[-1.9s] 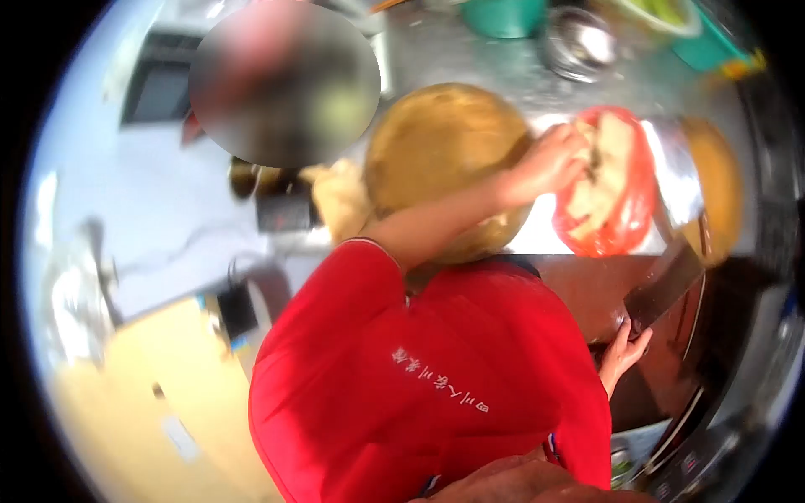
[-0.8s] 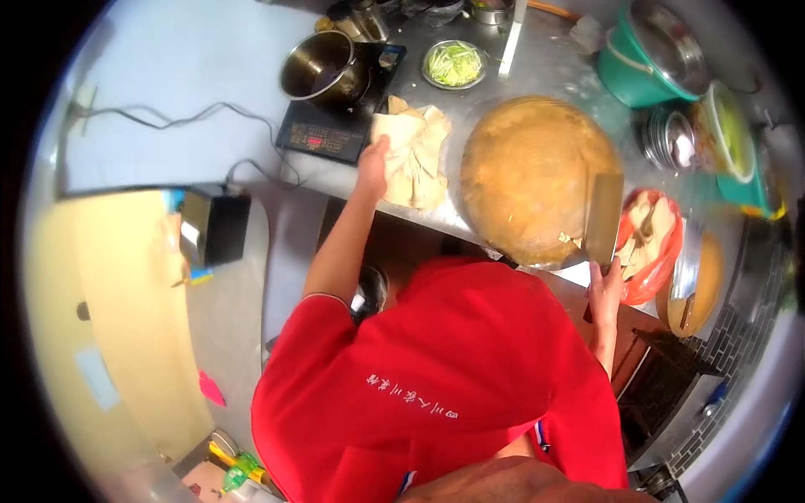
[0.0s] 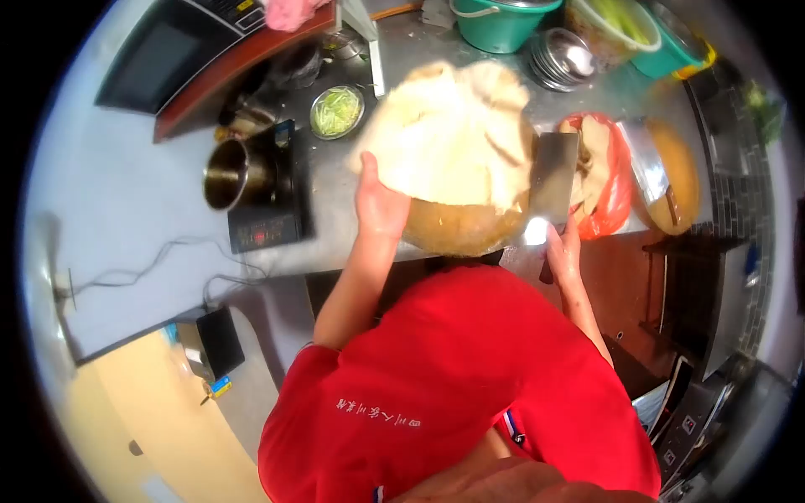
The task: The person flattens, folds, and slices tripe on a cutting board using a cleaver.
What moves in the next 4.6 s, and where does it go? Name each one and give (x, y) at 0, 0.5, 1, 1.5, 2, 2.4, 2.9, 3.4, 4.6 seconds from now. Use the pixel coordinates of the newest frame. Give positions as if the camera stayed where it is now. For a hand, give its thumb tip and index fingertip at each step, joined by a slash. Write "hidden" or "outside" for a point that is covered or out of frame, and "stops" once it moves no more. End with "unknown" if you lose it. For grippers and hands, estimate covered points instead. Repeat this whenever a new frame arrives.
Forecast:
steel cleaver: (553, 180) (542, 177) (429, 175) (390, 184) (421, 166) (408, 148) (403, 134) (419, 138) (422, 145)
pale tripe sheet: (447, 136) (428, 172) (420, 177) (417, 177) (412, 183) (410, 187) (417, 184) (418, 185) (424, 175)
left hand: (362, 153)/(387, 133) (374, 215)/(372, 209) (379, 175)/(380, 170) (371, 182)/(373, 182) (372, 193)/(372, 190) (401, 147)/(387, 137) (403, 146)/(397, 137) (401, 149)/(397, 139) (395, 149)/(393, 134)
right hand: (546, 222)/(553, 210) (540, 224)/(547, 214) (459, 229)/(471, 222) (426, 228)/(434, 215) (452, 216)/(465, 209) (445, 187)/(452, 177) (443, 168)/(443, 161) (453, 174)/(464, 164) (468, 179)/(467, 171)

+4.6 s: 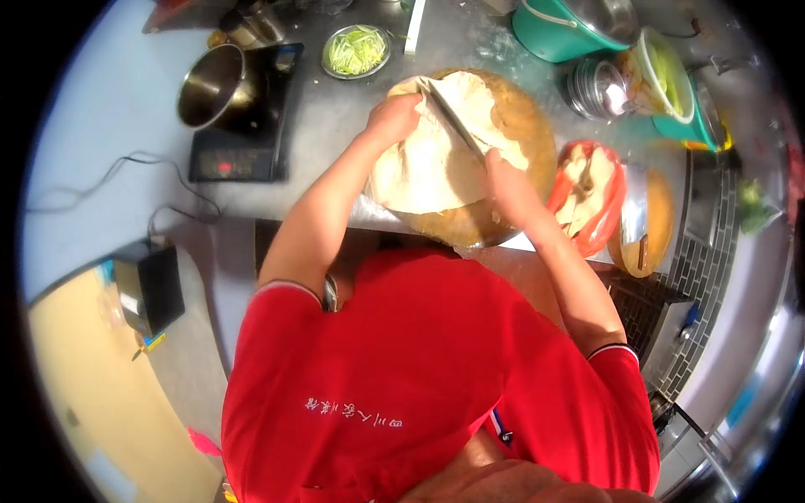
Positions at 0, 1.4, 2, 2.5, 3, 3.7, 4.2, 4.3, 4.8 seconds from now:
steel cleaver: (454, 121) (486, 124) (487, 173) (496, 177) (494, 174) (581, 262) (586, 271) (591, 272) (586, 267)
pale tripe sheet: (440, 151) (443, 184) (430, 170) (428, 172) (430, 171) (453, 195) stops
long tripe strip: hidden (498, 137) (498, 137) (498, 137) (498, 137) (520, 167) (555, 159) (568, 170) (530, 108)
left hand: (416, 114)/(418, 96) (417, 144)/(411, 128) (473, 194)/(476, 187) (476, 194)/(479, 183) (475, 191)/(484, 181) (486, 133)/(507, 127) (559, 130)/(571, 134) (576, 140)/(588, 146) (463, 101)/(463, 93)
right hand: (490, 173)/(490, 165) (507, 185)/(516, 175) (529, 230)/(527, 218) (535, 232)/(535, 221) (529, 221)/(533, 212) (566, 302)/(570, 302) (569, 306)/(573, 310) (572, 307)/(576, 311) (566, 301)/(569, 303)

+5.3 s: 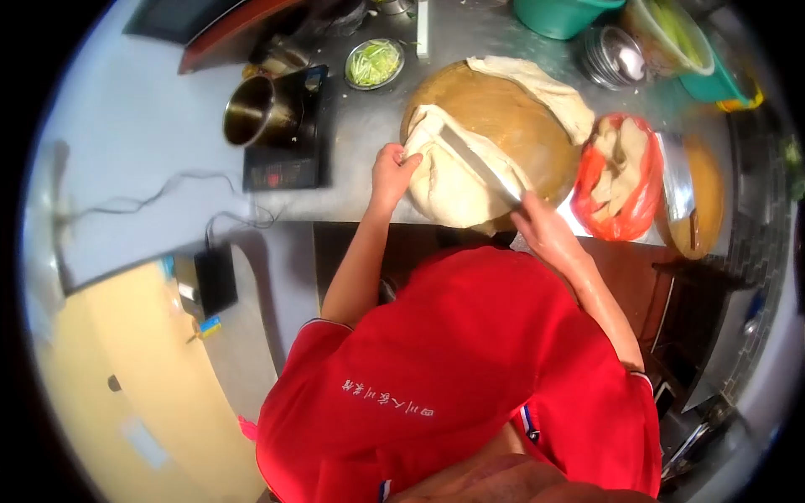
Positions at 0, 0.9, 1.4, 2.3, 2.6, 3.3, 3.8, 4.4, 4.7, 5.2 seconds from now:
steel cleaver: (482, 165) (412, 140) (457, 166) (528, 186) (553, 135) (514, 163) (418, 151) (452, 167) (520, 207) (499, 122)
pale tripe sheet: (455, 176) (445, 181) (449, 178) (375, 189) (396, 156) (446, 150) (439, 150) (438, 169) (371, 171) (415, 160)
folded tripe strip: hidden hidden hidden (468, 142) (478, 105) (468, 99) stops
wide tripe piece: hidden hidden hidden hidden hidden hidden hidden (451, 142) (451, 142) (455, 114)
left hand: (417, 156)/(402, 151) (417, 163)/(413, 161) (414, 164)/(407, 167) (352, 160)/(354, 154) (388, 126)/(398, 113) (408, 151)/(398, 153) (417, 166)/(409, 169) (417, 168)/(408, 165) (364, 172)/(365, 167) (392, 165)/(399, 149)
right hand: (519, 218)/(525, 206) (457, 169)/(461, 162) (498, 198)/(511, 202) (569, 223)/(576, 213) (576, 187)/(587, 180) (538, 217)/(550, 209) (466, 181)/(468, 170) (500, 201)/(502, 191) (561, 243)/(564, 234) (538, 171)/(544, 159)

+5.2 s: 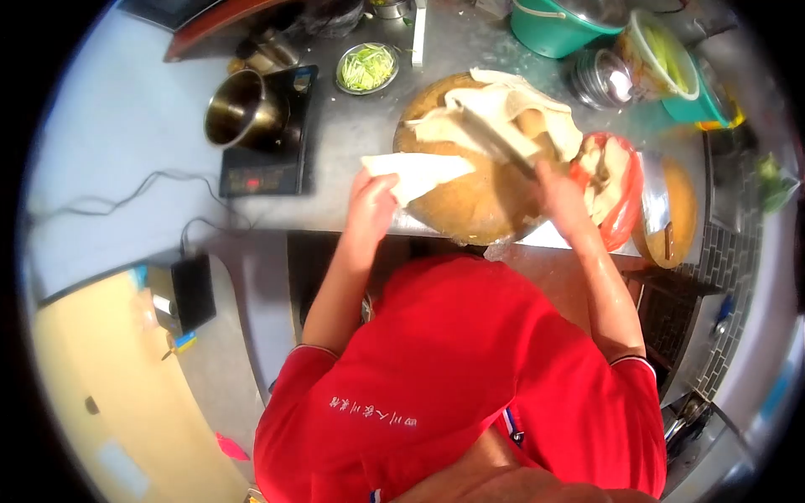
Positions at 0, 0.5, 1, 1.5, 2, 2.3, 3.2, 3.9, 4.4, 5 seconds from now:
steel cleaver: (499, 138) (512, 203) (521, 203) (532, 201) (464, 202) (451, 218) (451, 188) (450, 213) (451, 196) (453, 211)
pale tripe sheet: (418, 172) (438, 201) (457, 201) (475, 187) (416, 204) (408, 202) stops
wide tripe piece: (453, 127) (477, 118) stops
left hand: (393, 176)/(400, 160) (425, 203)/(436, 193) (453, 187)/(464, 185) (464, 205)/(478, 185) (458, 227)/(467, 211) (459, 229)/(462, 214) (453, 225)/(456, 209) stops
right hand: (534, 189)/(541, 177) (523, 255)/(534, 242) (507, 259)/(525, 248) (509, 258)/(524, 244) (469, 257)/(488, 229) (457, 270)/(476, 239) (462, 241)/(478, 211) (463, 267)/(477, 235) (466, 248)/(481, 216) (470, 265)/(483, 234)

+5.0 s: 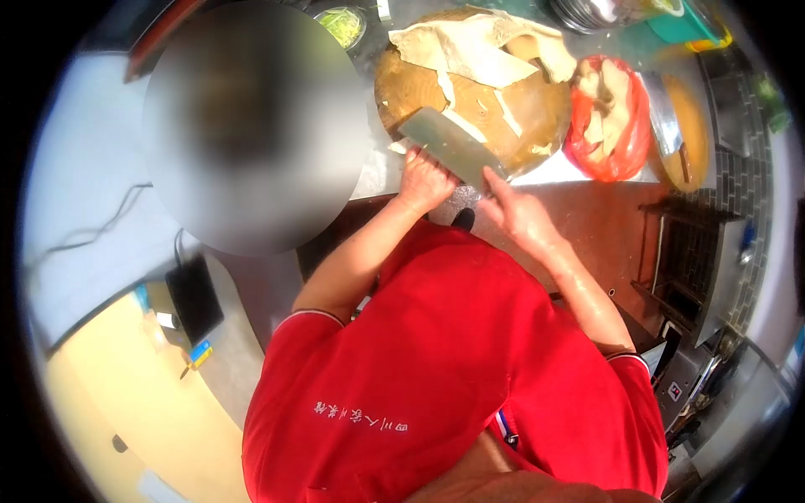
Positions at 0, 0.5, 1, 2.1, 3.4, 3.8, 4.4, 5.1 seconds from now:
steel cleaver: (453, 148) (435, 129) (493, 134) (461, 138) (443, 154) (429, 129) (438, 149) (459, 143)
pale tripe sheet: (400, 147) (401, 146) (435, 131) (405, 139) hidden (398, 143) stops
left hand: (458, 167)/(459, 148) (456, 166)/(455, 150) (455, 165)/(457, 146) (453, 166)/(454, 147) (457, 167)/(455, 145) (450, 168)/(450, 148) (448, 168)/(447, 147) (441, 166)/(443, 146)
right hand: (483, 205)/(492, 169) (462, 178)/(471, 141) (513, 182)/(518, 161) (498, 193)/(502, 162) (468, 212)/(476, 172) (454, 179)/(464, 143) (469, 205)/(477, 167) (497, 184)/(499, 157)

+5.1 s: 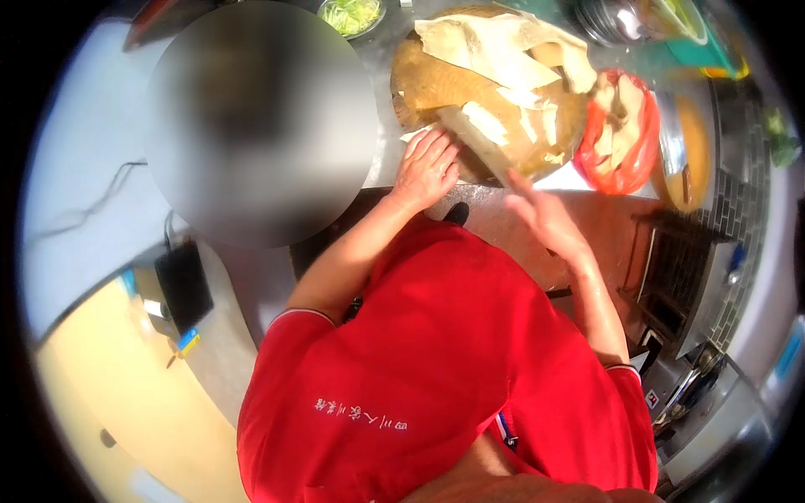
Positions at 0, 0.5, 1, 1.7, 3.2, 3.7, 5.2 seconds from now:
steel cleaver: (477, 145) (459, 159) (471, 150) (442, 144) (503, 127) (470, 173) (464, 165)
pale tripe sheet: (414, 135) (411, 136) (409, 138) hidden (467, 141) hidden hidden
right hand: (512, 191)/(515, 163) (478, 218)/(489, 179) (503, 196)/(507, 167) (469, 201)/(478, 164) (520, 179)/(520, 162) (485, 234)/(498, 198) (483, 220)/(493, 184)

